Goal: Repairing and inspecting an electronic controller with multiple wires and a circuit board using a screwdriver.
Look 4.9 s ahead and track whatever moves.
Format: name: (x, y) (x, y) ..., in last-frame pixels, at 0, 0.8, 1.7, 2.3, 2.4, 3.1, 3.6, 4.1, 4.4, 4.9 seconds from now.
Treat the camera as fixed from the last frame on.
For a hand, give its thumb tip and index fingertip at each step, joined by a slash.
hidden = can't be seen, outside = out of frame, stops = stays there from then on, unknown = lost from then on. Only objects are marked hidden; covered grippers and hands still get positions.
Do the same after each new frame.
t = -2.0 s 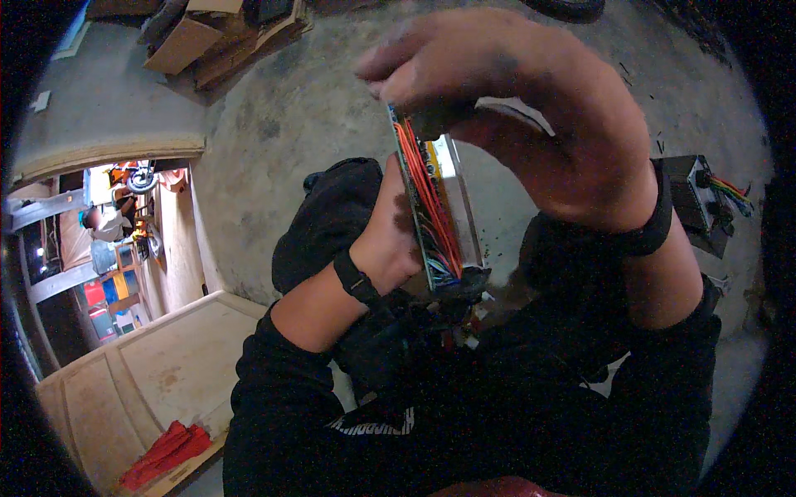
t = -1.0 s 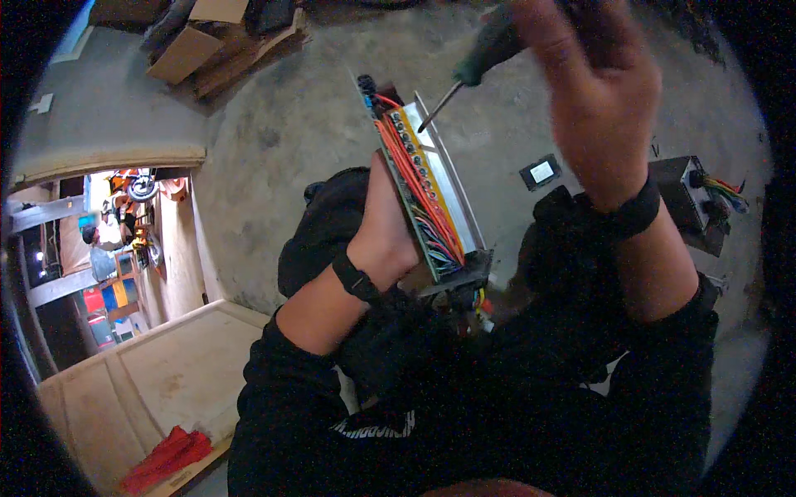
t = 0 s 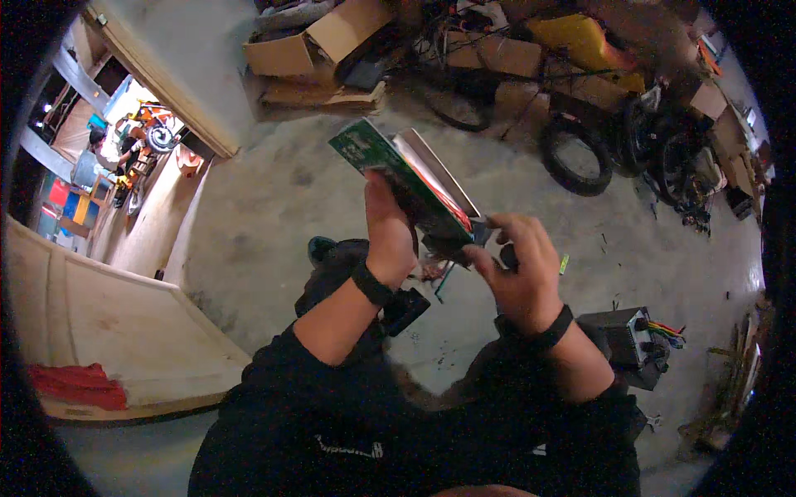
controller circuit board with heat sink and wires: (413, 186) (498, 211) (457, 218) (470, 206) (475, 197) (501, 162) (502, 156) (502, 157) (502, 158) (502, 163)
screwdriver with dark green handle: (509, 256) (544, 205) (516, 254) (529, 243) (531, 241) (545, 227) (501, 245) (493, 250) stops
left hand: (371, 174)/(401, 155) (459, 191)/(482, 201) (457, 206)/(489, 198) (442, 185)/(482, 183) (446, 181)/(487, 175) (454, 174)/(489, 165) (432, 157)/(465, 142) (428, 154)/(462, 136) stops
right hand: (472, 251)/(492, 219) (521, 201)/(534, 199) (495, 237)/(498, 236) (514, 234)/(524, 224) (517, 226)/(528, 216) (528, 193)/(532, 196) (510, 209)/(517, 207) (498, 223)/(508, 214) (512, 218)/(500, 244) (507, 227)/(502, 228)

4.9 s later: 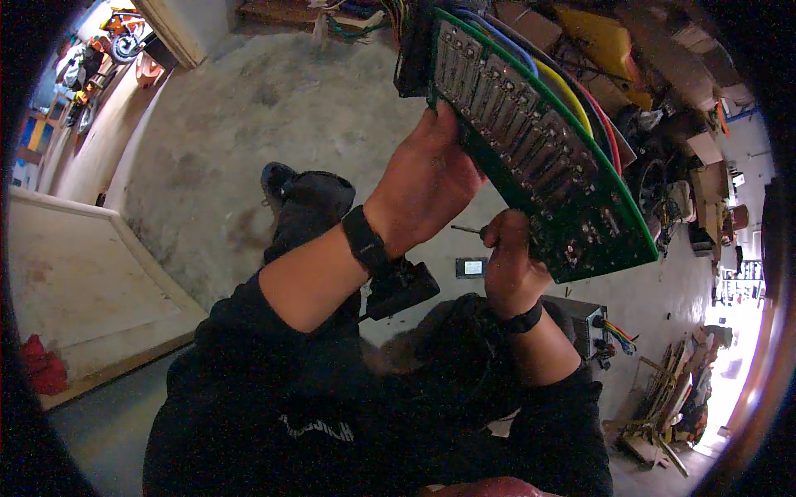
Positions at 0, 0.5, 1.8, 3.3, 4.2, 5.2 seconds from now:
controller circuit board with heat sink and wires: (532, 143) (499, 143) (391, 171) (449, 171) (413, 178) (447, 182)
screwdriver with dark green handle: (485, 232) (466, 243) (520, 261) (553, 278) (541, 292) (551, 279)
left hand: (442, 98)/(490, 89) (409, 89)/(479, 86) (376, 126)/(416, 140) (394, 121)/(432, 128) (369, 135)/(408, 143) (427, 182)/(450, 183)
right hand: (513, 215)/(504, 212) (477, 221)/(493, 200) (494, 236)/(501, 220) (473, 254)/(485, 232) (439, 273)/(457, 222) (453, 248)/(479, 218)

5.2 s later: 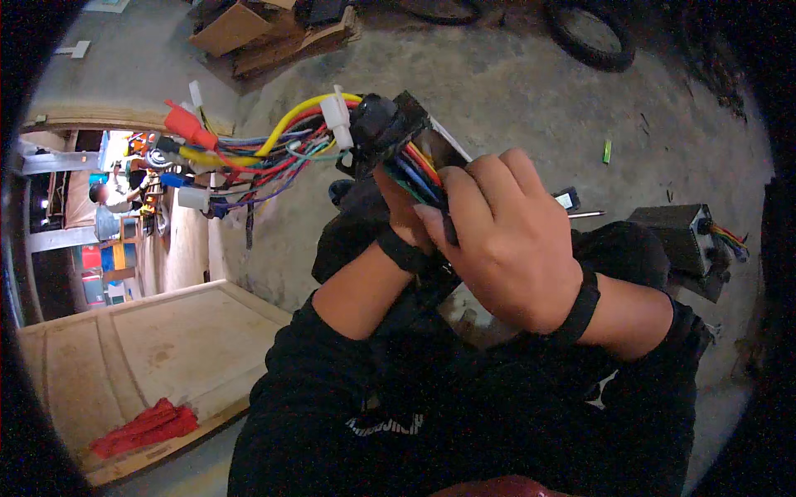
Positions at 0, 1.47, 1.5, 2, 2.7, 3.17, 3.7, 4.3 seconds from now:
controller circuit board with heat sink and wires: (420, 155) (440, 160) (440, 160) (472, 168) (471, 172) (443, 153) (440, 186) (410, 200)
screwdriver with dark green handle: (580, 215) (476, 216) (476, 216) (511, 164) (506, 161) (557, 237) (544, 227) (533, 153)
left hand: (410, 162)/(441, 147) (466, 175)/(477, 166) (467, 176)/(479, 168) (454, 117)/(467, 98) (450, 120)/(451, 99) (447, 138)/(471, 132) (404, 150)/(440, 143) (360, 171)/(395, 161)
right hand: (448, 220)/(454, 181) (464, 207)/(488, 184) (463, 208)/(485, 184) (476, 163)/(502, 140) (479, 156)/(497, 134) (439, 220)/(427, 175) (512, 179)/(512, 168) (527, 157)/(537, 158)

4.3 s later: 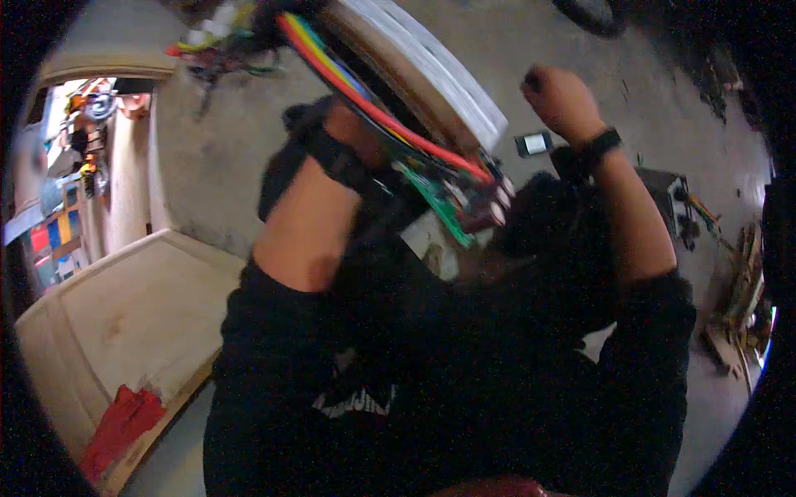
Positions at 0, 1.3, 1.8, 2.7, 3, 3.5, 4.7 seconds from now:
controller circuit board with heat sink and wires: (404, 106) (322, 156) (382, 93) (513, 118) (518, 132) (522, 141) (508, 144)
screwdriver with dark green handle: (534, 82) hidden (494, 41) (604, 82) (593, 91) (584, 98) (559, 105)
left hand: (346, 68)/(389, 61) (261, 174)/(278, 172) (342, 55)/(359, 63) (503, 30)/(539, 55) (496, 41)/(538, 67) (480, 47)/(532, 62) (483, 53)/(521, 72)
right hand: (528, 85)/(536, 88) (422, 185)/(421, 179) (483, 42)/(488, 37) (560, 66)/(557, 41) (556, 80)/(553, 54) (568, 85)/(565, 65) (554, 102)/(547, 79)

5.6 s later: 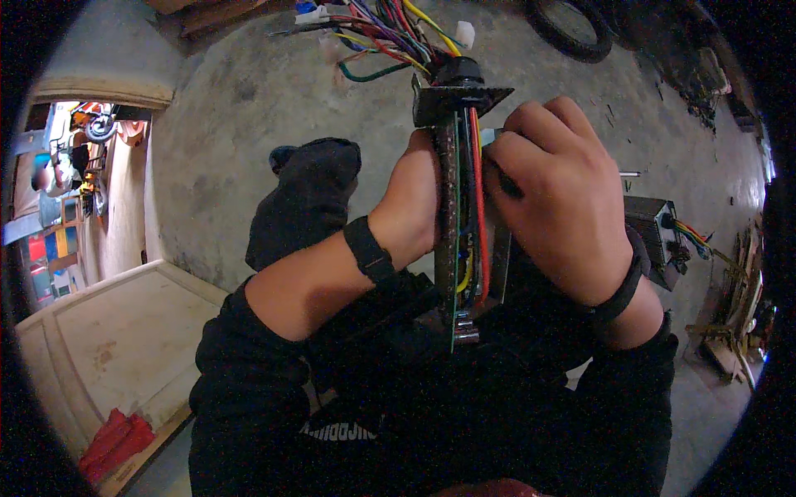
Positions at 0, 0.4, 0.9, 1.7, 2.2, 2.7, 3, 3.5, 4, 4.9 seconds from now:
controller circuit board with heat sink and wires: (469, 209) (466, 211) (467, 208) (464, 211) (462, 211) (448, 214) (449, 213) stops
screwdriver with dark green handle: (510, 184) (511, 176) (508, 177) (503, 180) (514, 167) (648, 66) (584, 102) (569, 99) (572, 97) (577, 87)
left hand: (444, 116)/(477, 129) (441, 119)/(479, 130) (437, 119)/(478, 131) (440, 114)/(478, 129) (437, 117)/(474, 135) (437, 128)/(466, 154) (437, 130)/(466, 156) (463, 122)/(495, 145) (472, 117)/(505, 137) (467, 128)/(502, 145)
right hand: (509, 173)/(507, 160) (508, 170)/(506, 151) (499, 176)/(498, 154) (498, 172)/(496, 152) (505, 158)/(509, 141) (654, 63)/(653, 44) (585, 103)/(586, 63) (564, 116)/(566, 67) (560, 122)/(565, 70) (554, 130)/(559, 68)

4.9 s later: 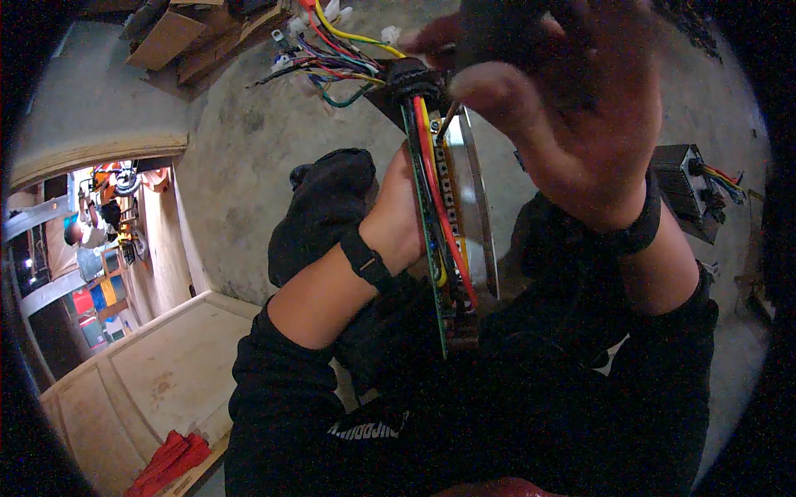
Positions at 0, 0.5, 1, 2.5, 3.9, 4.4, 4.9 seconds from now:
controller circuit board with heat sink and wires: (448, 209) (454, 212) (454, 210) (463, 231) (456, 225) (454, 221) (459, 226)
screwdriver with dark green handle: (483, 50) (496, 37) (488, 48) (546, 122) (557, 65) (508, 32) (527, 53)
left hand: (440, 119)/(482, 126) (437, 133)/(476, 142) (439, 126)/(482, 135) (464, 134)/(504, 144) (437, 124)/(497, 127) (448, 139)/(492, 157) (439, 126)/(479, 148)
right hand: (468, 109)/(457, 37) (466, 112)/(455, 35) (471, 121)/(460, 39) (487, 183)/(463, 56) (483, 98)/outside (484, 98)/outside (485, 114)/outside

